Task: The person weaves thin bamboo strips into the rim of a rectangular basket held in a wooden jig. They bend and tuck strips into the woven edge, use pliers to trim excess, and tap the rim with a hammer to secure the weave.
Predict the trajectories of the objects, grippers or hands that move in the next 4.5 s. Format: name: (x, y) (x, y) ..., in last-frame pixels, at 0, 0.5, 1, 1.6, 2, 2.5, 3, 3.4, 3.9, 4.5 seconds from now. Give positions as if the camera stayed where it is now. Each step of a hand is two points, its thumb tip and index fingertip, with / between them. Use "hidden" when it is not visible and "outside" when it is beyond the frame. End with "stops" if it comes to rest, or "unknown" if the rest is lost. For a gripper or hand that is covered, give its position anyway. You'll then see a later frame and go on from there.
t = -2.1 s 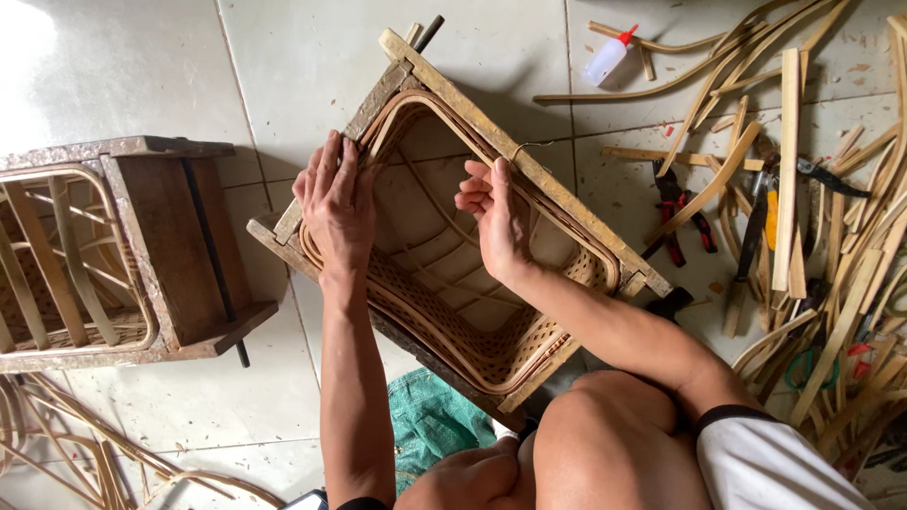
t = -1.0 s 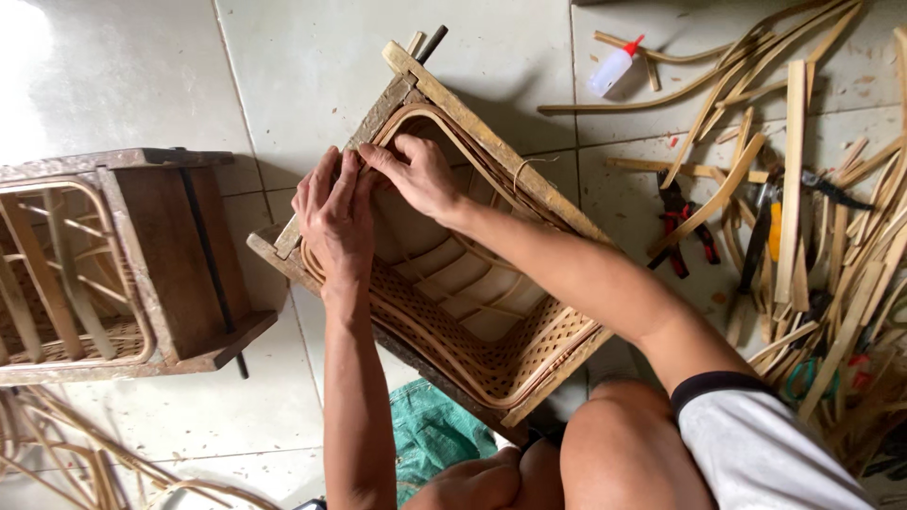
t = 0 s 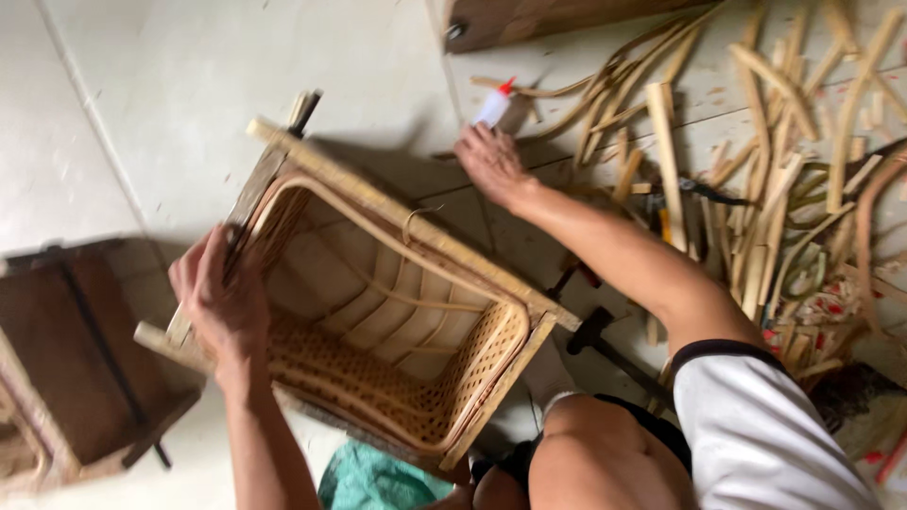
woven basket in wooden jig: (361, 305) (351, 301) (341, 299) (341, 300) (337, 295) (339, 297) (357, 299) (372, 306) (355, 335) (330, 363)
long curved bamboo strip: (531, 139) (473, 258) (411, 255) (406, 254) (399, 255) (409, 258) (405, 257) (295, 311) stops
left hand: (251, 250)/(227, 234) (247, 243)/(236, 218) (256, 235)/(242, 217) (255, 234)/(241, 215) (260, 218)/(235, 197) (251, 231)/(255, 191) (256, 250)/(212, 213) (246, 289)/(213, 318) (277, 423)/(257, 439) (232, 468)/(233, 454)
right hand: (465, 148)/(454, 141) (317, 189)/(279, 154) (292, 211)/(268, 186) (286, 213)/(263, 189) (282, 229)/(255, 204) (285, 234)/(273, 212) (309, 258)/(292, 218) (556, 292)/(534, 244) (475, 176)/(439, 155) (576, 230)/(580, 211)

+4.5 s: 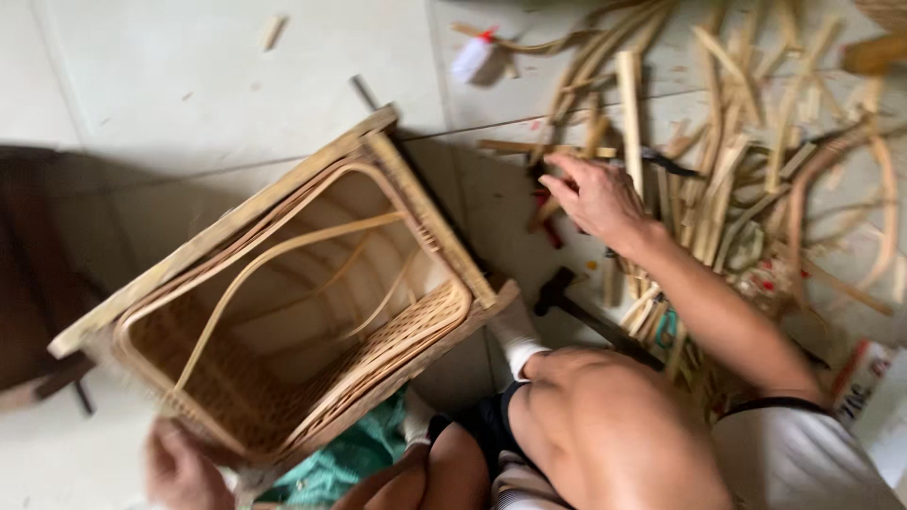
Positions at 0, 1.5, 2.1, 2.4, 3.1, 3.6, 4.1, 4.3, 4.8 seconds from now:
woven basket in wooden jig: (291, 305) (299, 269) (288, 278) (286, 279) (280, 293) (273, 311) (294, 292) (298, 292) (303, 289)
red-handled pliers: (546, 210) (298, 241) (159, 309) (135, 319) (223, 348) (442, 245) (427, 223) (396, 218) (389, 206)
left hand: (171, 418)/(173, 406) (186, 283)/(140, 299) (187, 286)/(140, 300) (185, 290)/(134, 301) (245, 419)/(217, 394) (219, 383)/(181, 379) (347, 185)/(302, 137) (352, 175)/(316, 147) (357, 157)/(324, 139)
right hand: (545, 186)/(550, 169) (383, 264)/(354, 247) (250, 310)/(262, 286) (227, 311)/(241, 292) (313, 336)/(290, 313) (492, 284)/(466, 256) (458, 264)/(430, 250) (417, 262)/(398, 245) (415, 246)/(402, 227)

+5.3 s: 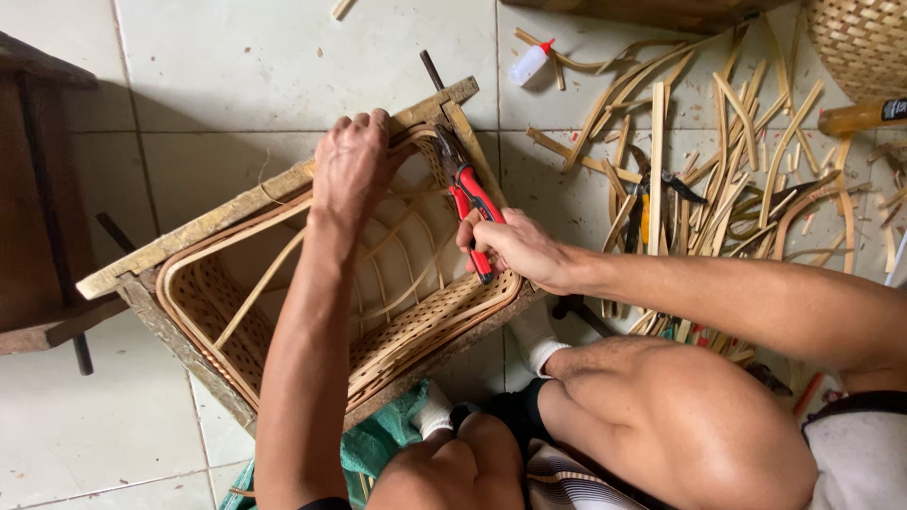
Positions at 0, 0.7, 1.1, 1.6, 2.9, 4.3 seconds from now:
woven basket in wooden jig: (333, 269) (347, 275) (329, 286) (309, 290) (363, 275) (343, 284)
red-handled pliers: (466, 193) (585, 233) (538, 246) (544, 238) stops
wide flat bamboo slat: (656, 170) (656, 170) (656, 170) (652, 179) (396, 81) hidden
left hand: (405, 149)/(375, 126) (339, 215)/(326, 188) (305, 207)/(263, 170) (257, 225)/(235, 195) (325, 226)/(251, 154) (350, 210)/(290, 186)
right hand: (479, 242)/(465, 243) (583, 265)/(593, 263) (553, 274)/(551, 254) (609, 257)/(622, 250) (368, 117)/(355, 116) (580, 174)/(578, 179)

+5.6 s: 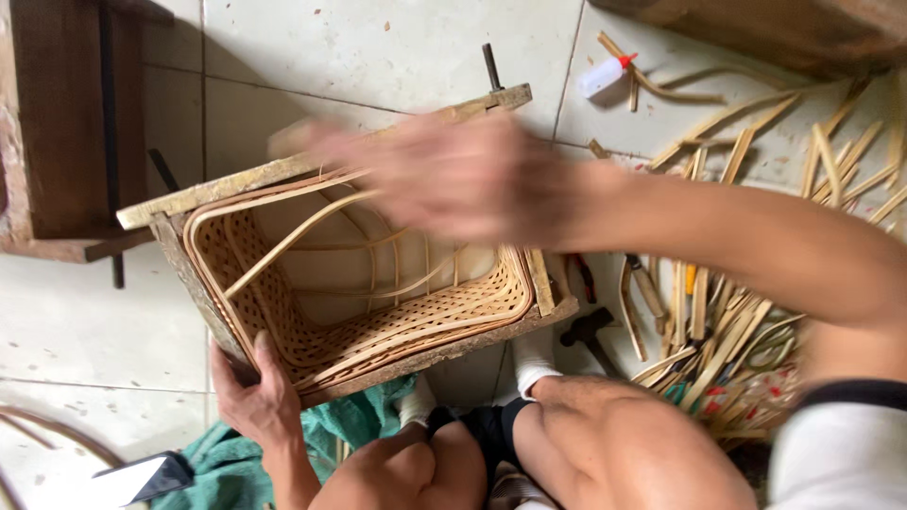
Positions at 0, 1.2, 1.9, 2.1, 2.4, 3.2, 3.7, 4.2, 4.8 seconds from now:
woven basket in wooden jig: (361, 262) (384, 218) (349, 269) (322, 275) (331, 272) (356, 256) (357, 255) (360, 262) (364, 262)
long curved bamboo strip: (368, 149) (394, 236) (377, 268) (382, 259) stops
short curved bamboo strip: (655, 88) (655, 88) (655, 88) (655, 88) (642, 94) (502, 188) (491, 204) (478, 210) (482, 219)
left hand: (261, 336)/(216, 331) (260, 316)/(231, 291) (253, 356)/(180, 358) (256, 347)/(189, 349) (275, 345)/(211, 342) (448, 373)/(443, 328) (445, 372)/(446, 334) (449, 371)/(449, 333) (400, 173)/(435, 134)
right hand: (396, 196)/(351, 169) (276, 300)/(255, 294) (294, 316)/(281, 284) (496, 169)/(487, 145) (629, 89)/(642, 80) (496, 171)/(492, 134) (466, 191)/(461, 153) (449, 192)/(443, 154) (452, 199)/(443, 162)

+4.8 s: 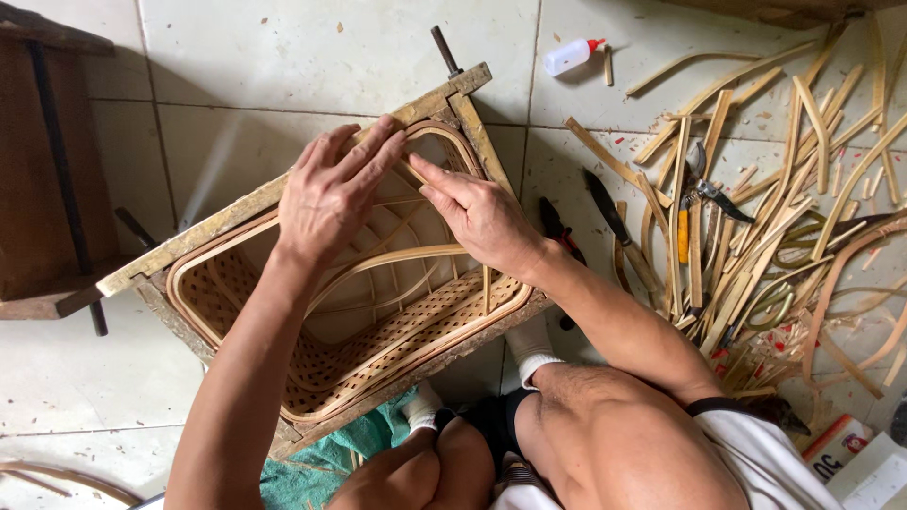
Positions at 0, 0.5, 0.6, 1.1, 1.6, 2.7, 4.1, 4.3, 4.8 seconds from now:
woven basket in wooden jig: (347, 269) (352, 270) (351, 270) (338, 282) (373, 278) (352, 261) (351, 252) stops
long curved bamboo strip: (371, 261) (371, 261) (371, 261) (371, 261) (371, 261) (371, 261) (373, 264) (379, 280) (387, 300)
thin dark curved bamboo strip: (692, 58) (692, 58) (692, 58) (692, 58) (675, 70) (433, 239) (593, 156) (569, 154) (569, 154)
left hand: (373, 173)/(401, 131) (371, 165)/(371, 119) (365, 175)/(316, 126) (322, 206)/(268, 220) (338, 276)/(296, 240) (431, 376)/(420, 339) (384, 270)/(387, 247) (386, 281)/(386, 268) (414, 309)/(412, 293)
right hand: (426, 194)/(412, 158) (418, 201)/(409, 159) (430, 202)/(427, 157) (750, 62)/(761, 42) (658, 74)/(649, 51) (392, 207)/(376, 177) (539, 175)/(537, 165) (466, 245)/(454, 229) (332, 339)/(351, 311)

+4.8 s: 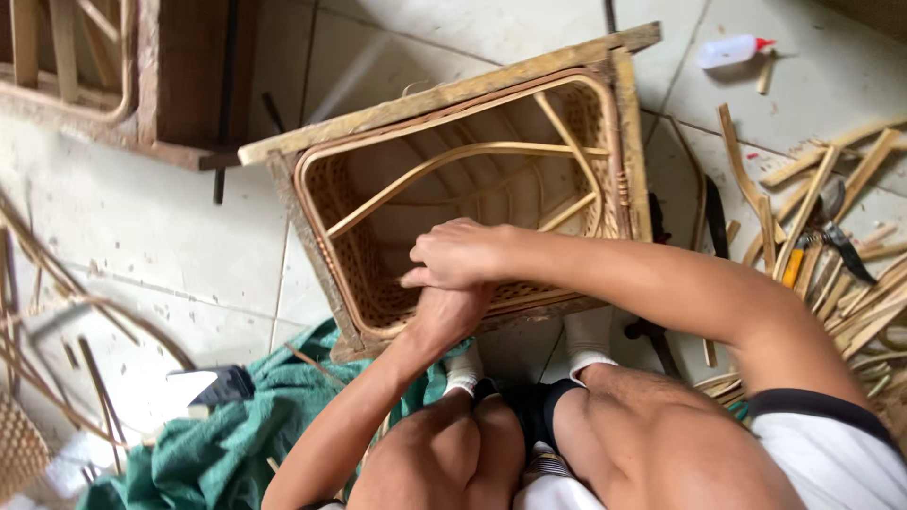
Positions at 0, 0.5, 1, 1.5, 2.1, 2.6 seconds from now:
long curved bamboo strip: (475, 262) (485, 235) (490, 227) (460, 195) (440, 179) (454, 185)
left hand: (485, 283)/(487, 268) (488, 309)/(484, 293) (361, 277)/(306, 261) (345, 286)/(310, 266) (357, 271)/(312, 263) (356, 271)/(311, 264)
right hand: (407, 285)/(428, 265) (414, 255)/(423, 253) (401, 232)/(406, 229) (365, 242)/(389, 223) (317, 225)/(277, 209) (341, 236)/(311, 229)

